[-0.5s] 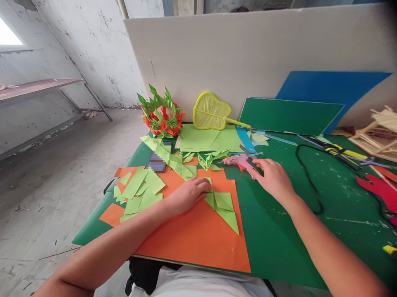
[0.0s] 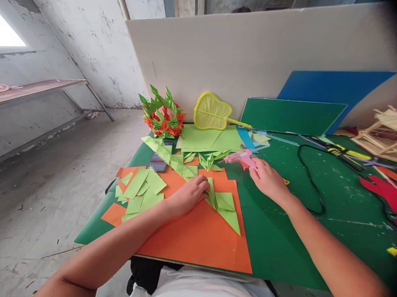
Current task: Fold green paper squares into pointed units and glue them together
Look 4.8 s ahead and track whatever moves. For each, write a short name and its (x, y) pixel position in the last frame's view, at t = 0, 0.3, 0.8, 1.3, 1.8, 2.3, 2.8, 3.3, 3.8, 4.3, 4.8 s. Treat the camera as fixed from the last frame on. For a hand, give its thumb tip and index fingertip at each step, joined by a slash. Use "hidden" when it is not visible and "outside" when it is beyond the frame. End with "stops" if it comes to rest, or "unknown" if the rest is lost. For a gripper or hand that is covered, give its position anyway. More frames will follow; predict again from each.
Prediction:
pink hot glue gun: (243, 158) (233, 167) (227, 175) (227, 180) (234, 164) (246, 158) (241, 163) stops
left hand: (208, 194)/(209, 193) (203, 197)/(206, 194) (201, 197)/(205, 195) (201, 197)/(204, 195) (202, 197)/(205, 194) (204, 197)/(205, 194) (206, 197)/(206, 196) (205, 194)/(209, 197) (211, 201)/(210, 198) (176, 162)/(168, 158) (176, 156)/(168, 154)
right hand: (252, 167)/(249, 161) (234, 181)/(241, 172) (234, 181)/(235, 173) (238, 184)/(233, 176) (241, 170)/(245, 163) (253, 165)/(255, 161) (249, 167)/(248, 164) (219, 198)/(217, 192) (216, 204)/(212, 206) (213, 203)/(213, 190) (217, 207)/(215, 191)

